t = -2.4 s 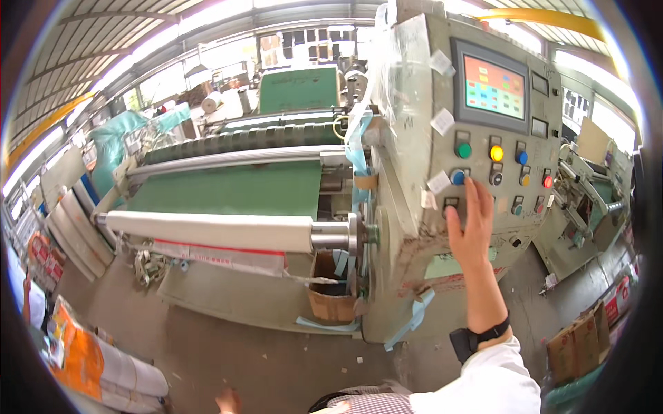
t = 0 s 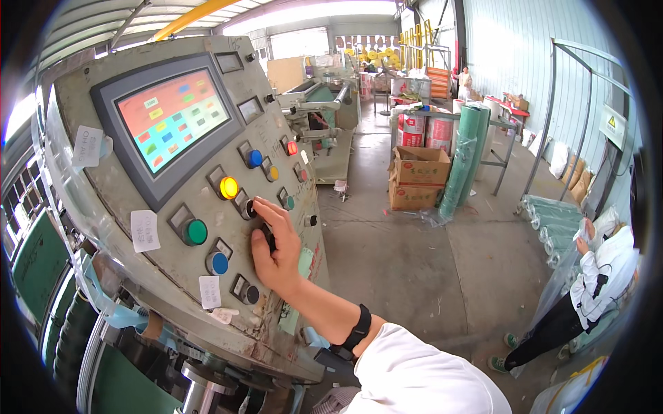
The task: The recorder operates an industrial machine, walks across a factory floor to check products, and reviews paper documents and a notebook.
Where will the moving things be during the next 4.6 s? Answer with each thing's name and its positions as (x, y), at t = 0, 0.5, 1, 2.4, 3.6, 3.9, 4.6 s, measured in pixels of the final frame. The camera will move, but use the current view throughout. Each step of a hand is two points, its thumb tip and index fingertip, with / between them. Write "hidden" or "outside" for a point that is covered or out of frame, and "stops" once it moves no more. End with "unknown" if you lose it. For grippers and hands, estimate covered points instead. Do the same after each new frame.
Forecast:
right hand: (261, 232)/(259, 204) (261, 231)/(259, 204) (258, 230)/(257, 206) (361, 328)/(378, 295) unknown

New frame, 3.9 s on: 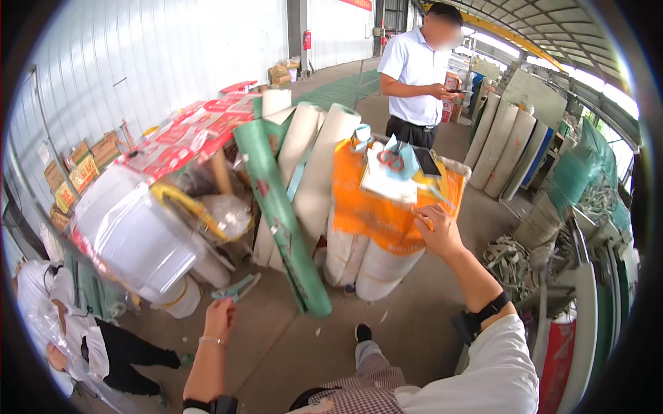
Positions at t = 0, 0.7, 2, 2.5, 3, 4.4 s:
orange-handled scissors: (392, 157) (388, 157) (448, 182) stops
light blue paper sheet: (404, 165) (404, 165) (400, 144) (394, 137) (389, 143) (383, 152)
white handwritten paper slip: hidden (374, 163) (385, 158) (372, 165) (354, 159) (338, 172)
white perforated paper sheet: hidden hidden (385, 145) (389, 153) (387, 162) (359, 158)
left hand: (230, 299)/(232, 304) (371, 168)/(363, 161) (375, 123)/(387, 144) (368, 162)/(359, 167) (336, 155)/(331, 160) (334, 172)/(330, 175)
right hand: (418, 223)/(419, 212) (394, 160)/(390, 156) (416, 170)/(420, 147) (399, 164)/(402, 160) (395, 174)/(390, 167) (387, 176)/(389, 170)

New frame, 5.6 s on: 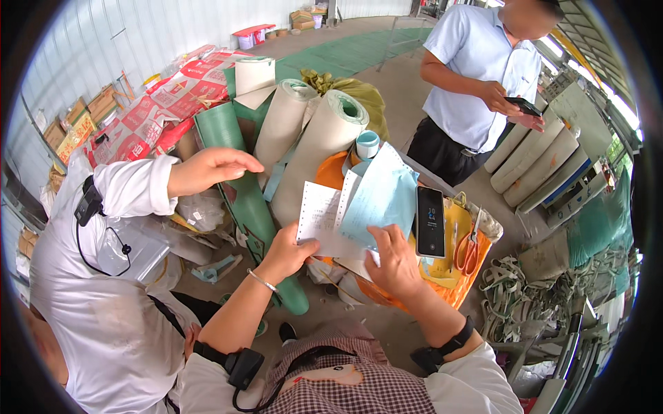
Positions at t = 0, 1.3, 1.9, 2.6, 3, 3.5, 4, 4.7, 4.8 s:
white handwritten paper slip: (321, 218) (342, 226) (317, 235) (317, 235) hidden hidden hidden hidden hidden
white perforated paper sheet: (350, 195) (355, 193) (340, 211) (340, 211) hidden hidden hidden hidden hidden
left hand: (318, 242)/(320, 230) (342, 241)/(345, 232) (292, 341)/(295, 340) (293, 397)/(294, 392) outside/(273, 409) unknown
right hand: (374, 252)/(374, 228) (369, 232)/(374, 228) (339, 358)/(331, 349) (320, 355)/(315, 351) (284, 389)/(281, 381) (263, 399)/(260, 392) (259, 388)/(256, 382) stops

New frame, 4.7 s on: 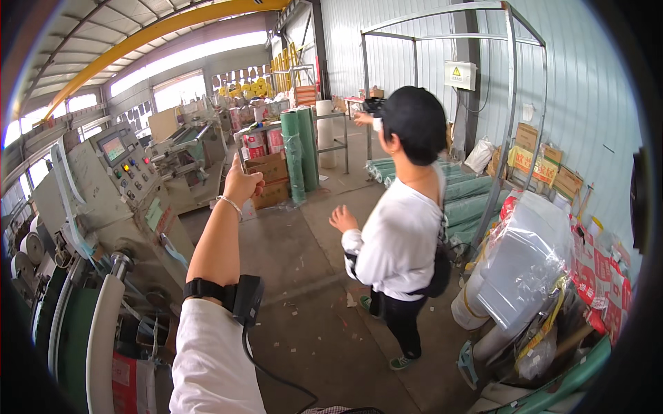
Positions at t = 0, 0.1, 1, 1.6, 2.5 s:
left hand: (258, 177)/(234, 154) (260, 183)/(238, 158) (267, 354)/(254, 341) (249, 362)/(248, 362) (213, 288)/(212, 293)
right hand: outside outside (393, 408)/(393, 401) (320, 321)/(321, 319) (248, 228)/(248, 228)

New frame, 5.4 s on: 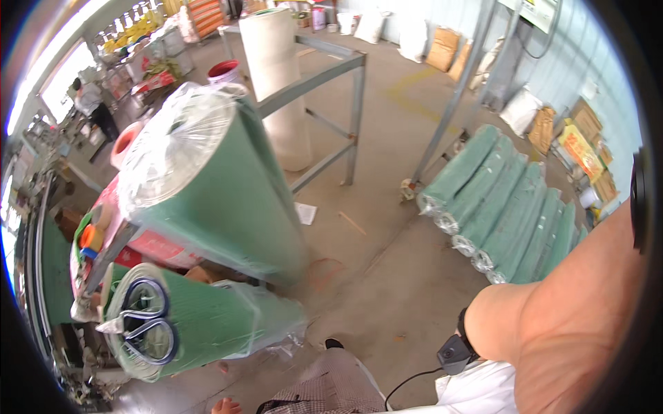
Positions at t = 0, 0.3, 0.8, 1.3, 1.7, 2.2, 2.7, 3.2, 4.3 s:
left hand: (236, 402)/(235, 398) (229, 395)/(237, 397) (219, 402)/(219, 400) (201, 400)/(205, 400) outside (214, 411)/(215, 409) outside/(223, 412) outside (158, 410)/(163, 409)

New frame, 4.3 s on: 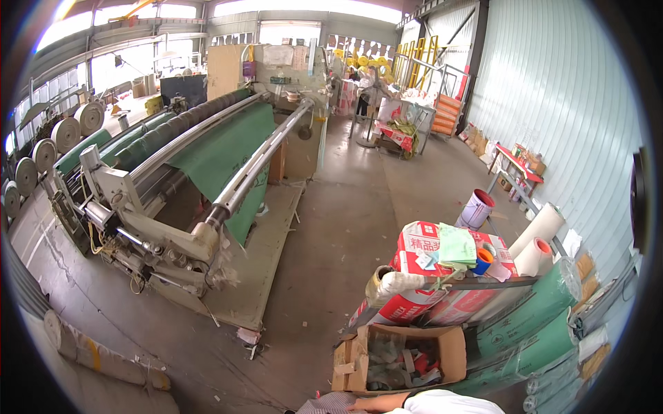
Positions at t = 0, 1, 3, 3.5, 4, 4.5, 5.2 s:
left hand: (272, 409)/(273, 409) (284, 270)/(285, 276) (351, 136)/(350, 139) (344, 120)/(343, 123) (332, 113)/(330, 116) (325, 107)/(322, 110) (329, 100)/(327, 104)
right hand: (361, 409)/(363, 407) (293, 277)/(292, 278) (364, 127)/(364, 129) (360, 119)/(360, 122) (348, 108)/(348, 110) (342, 98)/(343, 99) (353, 103)/(355, 103)

